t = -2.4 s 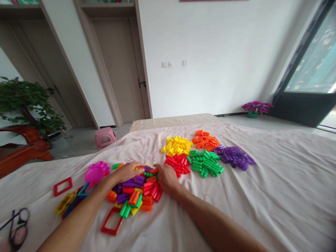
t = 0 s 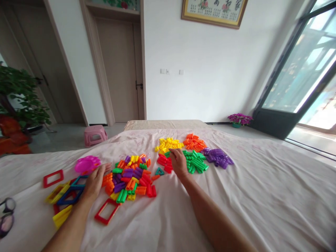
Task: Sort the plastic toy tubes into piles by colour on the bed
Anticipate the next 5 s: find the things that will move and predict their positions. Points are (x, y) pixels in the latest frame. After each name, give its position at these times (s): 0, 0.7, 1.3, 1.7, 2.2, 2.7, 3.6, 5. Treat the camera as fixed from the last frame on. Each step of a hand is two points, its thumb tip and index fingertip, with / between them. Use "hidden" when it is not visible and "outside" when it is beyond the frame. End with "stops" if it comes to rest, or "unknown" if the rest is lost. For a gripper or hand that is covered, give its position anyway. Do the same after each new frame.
red toy tube: (146, 180) (146, 180) (146, 180) (145, 179) (171, 159) hidden hidden hidden
orange toy tube: hidden hidden hidden hidden (147, 173) (147, 173) (151, 167) hidden
left hand: (104, 166)/(111, 165) (109, 167)/(111, 166) stops
right hand: (172, 153)/(168, 150) (179, 153)/(176, 152) (159, 174)/(156, 172) (147, 181)/(151, 179) (168, 157)/(168, 158) (157, 167)/(157, 168) (153, 167)/(154, 166) (155, 178)/(152, 175)

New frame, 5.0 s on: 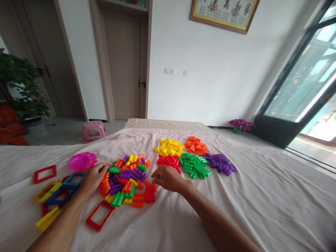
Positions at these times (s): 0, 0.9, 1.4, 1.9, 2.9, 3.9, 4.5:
orange toy tube: (154, 187) (195, 147) hidden hidden hidden hidden hidden
orange toy tube: (148, 183) (148, 183) (148, 183) (147, 184) (199, 147) hidden hidden
red-orange toy tube: (148, 164) (148, 164) (148, 164) (148, 164) (148, 164) (147, 164) (177, 146)
right hand: (155, 181)/(151, 178) (194, 150)/(192, 146) (177, 154)/(173, 152) (146, 186)/(147, 184) (198, 149)/(199, 142) (150, 163)/(147, 161) (180, 147)/(180, 145)

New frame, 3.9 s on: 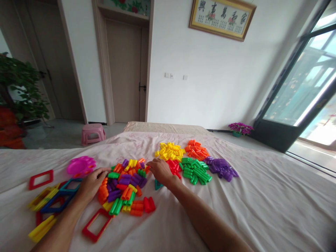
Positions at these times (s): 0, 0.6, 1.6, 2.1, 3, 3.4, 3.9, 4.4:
red-orange toy tube: (147, 169) (177, 150) hidden hidden hidden hidden hidden hidden
purple toy tube: (143, 182) (143, 182) (143, 182) (144, 181) (176, 148) (212, 155) hidden hidden
right hand: (149, 168)/(147, 166) (181, 152)/(180, 150) (147, 180)/(146, 180) (142, 188)/(145, 178) (180, 152)/(178, 147) (214, 156)/(217, 152) (166, 159)/(161, 156) (140, 186)/(137, 176)

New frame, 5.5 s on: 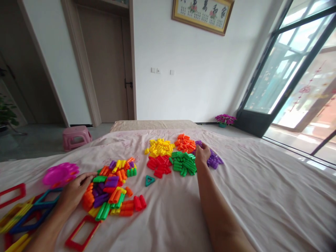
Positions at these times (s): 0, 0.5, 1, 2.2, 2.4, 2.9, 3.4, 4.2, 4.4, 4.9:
purple toy tube: (132, 165) (132, 165) (132, 165) (132, 165) (132, 165) (132, 165) (131, 164) (133, 169) (133, 172) (135, 172)
right hand: (199, 144)/(199, 143) (176, 145)/(174, 140) (134, 175)/(129, 171) (168, 149)/(164, 149) (150, 163)/(144, 162) (136, 176)/(129, 165) (136, 173)/(129, 162) (137, 172)/(134, 172) (140, 170)/(134, 168) (133, 177)/(130, 170)

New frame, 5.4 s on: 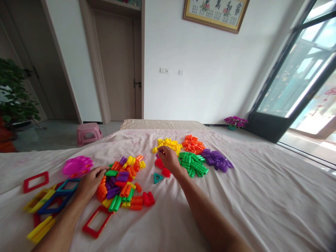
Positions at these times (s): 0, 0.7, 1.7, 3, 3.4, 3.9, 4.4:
purple toy tube: (159, 154) (208, 143) hidden hidden hidden hidden hidden
red toy tube: (149, 199) (149, 199) (151, 201) (148, 171) (169, 156) hidden hidden
left hand: (105, 171)/(108, 169) (105, 171)/(108, 169) (155, 206)/(160, 194) (108, 169)/(110, 167) stops
right hand: (159, 153)/(157, 151) (208, 142)/(209, 139) (153, 164)/(146, 165) (146, 172)/(145, 171) (169, 151)/(168, 151) (166, 152)/(164, 152) (139, 175)/(135, 167)

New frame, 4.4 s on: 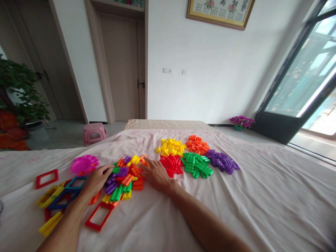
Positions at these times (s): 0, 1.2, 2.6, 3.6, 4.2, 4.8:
orange toy tube: (145, 164) (198, 144) hidden hidden hidden hidden
yellow toy tube: hidden (136, 160) (136, 160) (136, 160) (135, 159) (165, 144)
right hand: (143, 175)/(139, 167) (198, 142)/(199, 141) (149, 173)/(144, 170) (148, 170)/(139, 162) (140, 164)/(135, 160) (165, 145)/(163, 142)

